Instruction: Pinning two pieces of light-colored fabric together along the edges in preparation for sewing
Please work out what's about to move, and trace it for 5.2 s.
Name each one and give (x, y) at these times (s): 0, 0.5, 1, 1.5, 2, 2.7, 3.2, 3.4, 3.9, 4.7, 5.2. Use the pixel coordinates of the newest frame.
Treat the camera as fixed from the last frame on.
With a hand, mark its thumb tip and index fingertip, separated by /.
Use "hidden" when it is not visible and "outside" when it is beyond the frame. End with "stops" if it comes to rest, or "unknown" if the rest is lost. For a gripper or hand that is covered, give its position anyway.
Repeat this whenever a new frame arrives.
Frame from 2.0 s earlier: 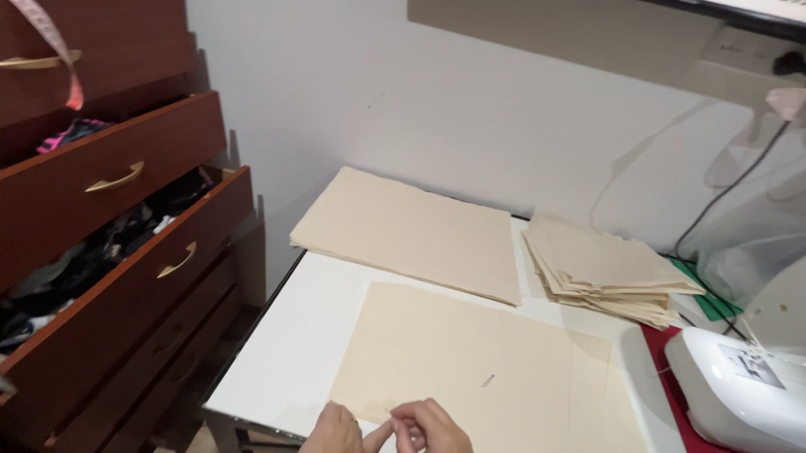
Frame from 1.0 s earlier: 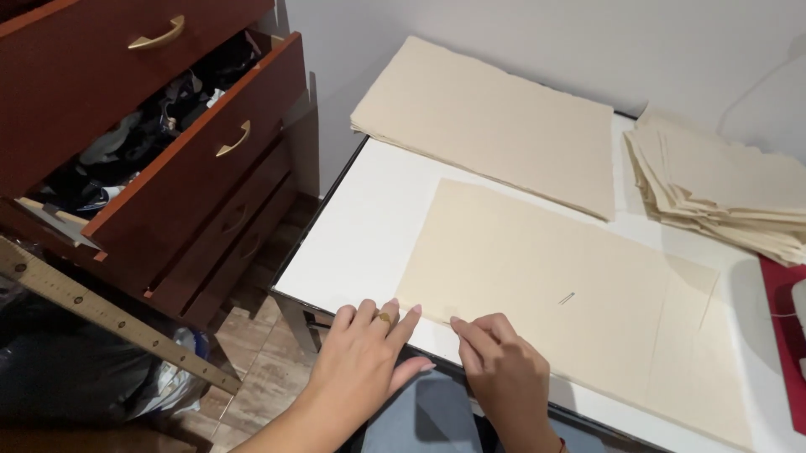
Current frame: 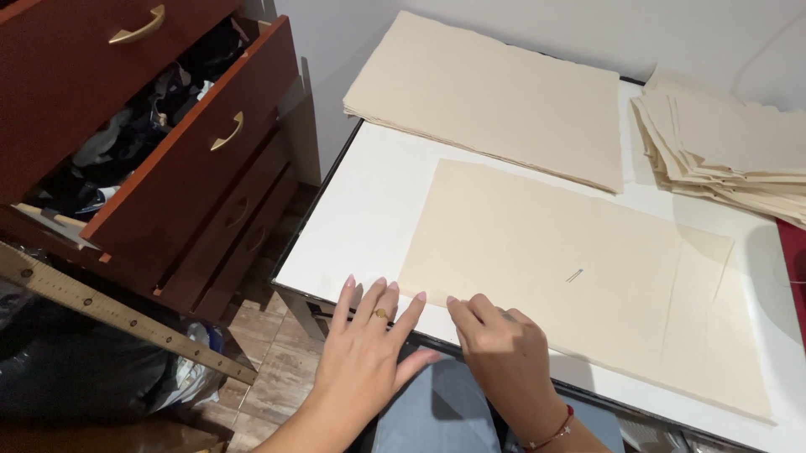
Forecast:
cream fabric panel with folded hem: (570, 276) (574, 274) (574, 275) (572, 275) (575, 275) (571, 274) (577, 274) (581, 274) stops
left hand: (440, 354)/(421, 295) (455, 360)/(435, 301) (446, 346)/(430, 300) (429, 339)/(416, 299) (490, 371)/(480, 323) (501, 387)/(491, 319) (511, 401)/(500, 321) (516, 396)/(507, 324) (537, 401)/(524, 328) (557, 416)/(558, 344) (579, 426)/(568, 344)
right hand: (460, 304)/(455, 307) (475, 305)/(457, 304) (457, 309)/(459, 300) (459, 337)/(445, 306) (496, 335)/(497, 331) (511, 326)/(518, 339) (529, 337)/(537, 345) (534, 337)/(543, 343) (563, 346)/(569, 357) (573, 355)/(588, 363) (594, 359)/(598, 365)

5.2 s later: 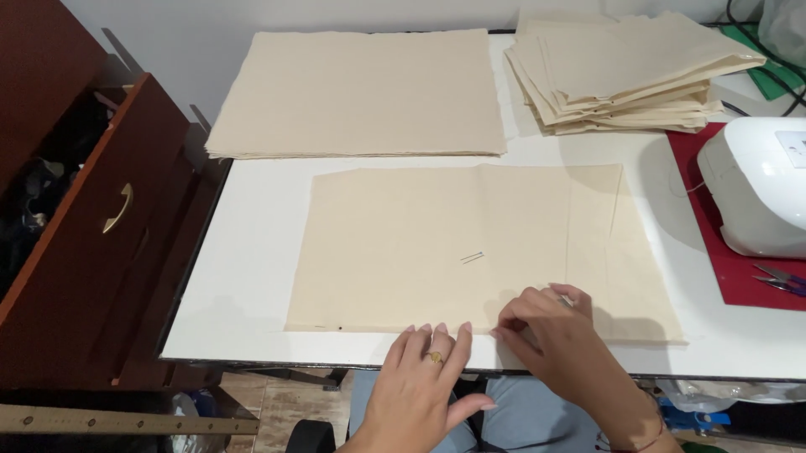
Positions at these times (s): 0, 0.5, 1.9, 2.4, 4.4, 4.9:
cream fabric panel with folded hem: (472, 252) (473, 252) (467, 246) (436, 257) (439, 262) (434, 254)
thin metal sewing pin: (474, 258) (474, 258) (471, 251) (449, 251) hidden hidden
left hand: (496, 405)/(466, 327) (505, 400)/(480, 327) (536, 410)/(515, 328) (483, 347)/(496, 326) unknown
right hand: (501, 331)/(507, 336) (521, 331)/(526, 336) (480, 253)/(482, 253) (454, 250)/(459, 254) (497, 316)/(487, 315) (507, 334)/(491, 318)

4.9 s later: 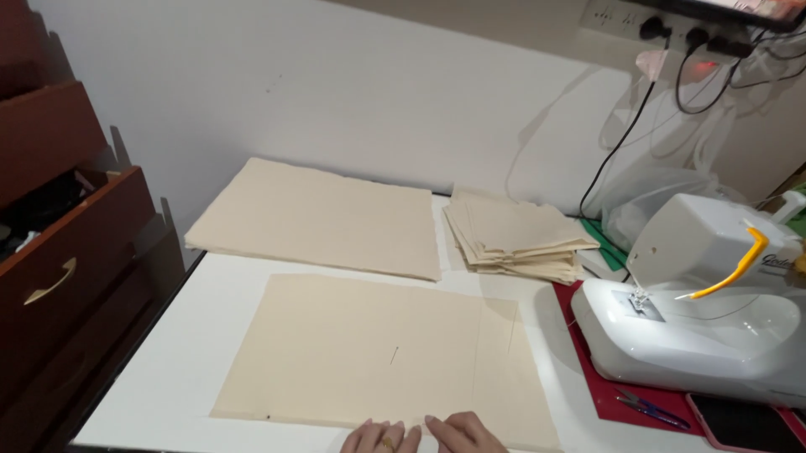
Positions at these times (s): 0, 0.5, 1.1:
left hand: (417, 436)/(419, 429) outside/(405, 429) outside/(406, 433)

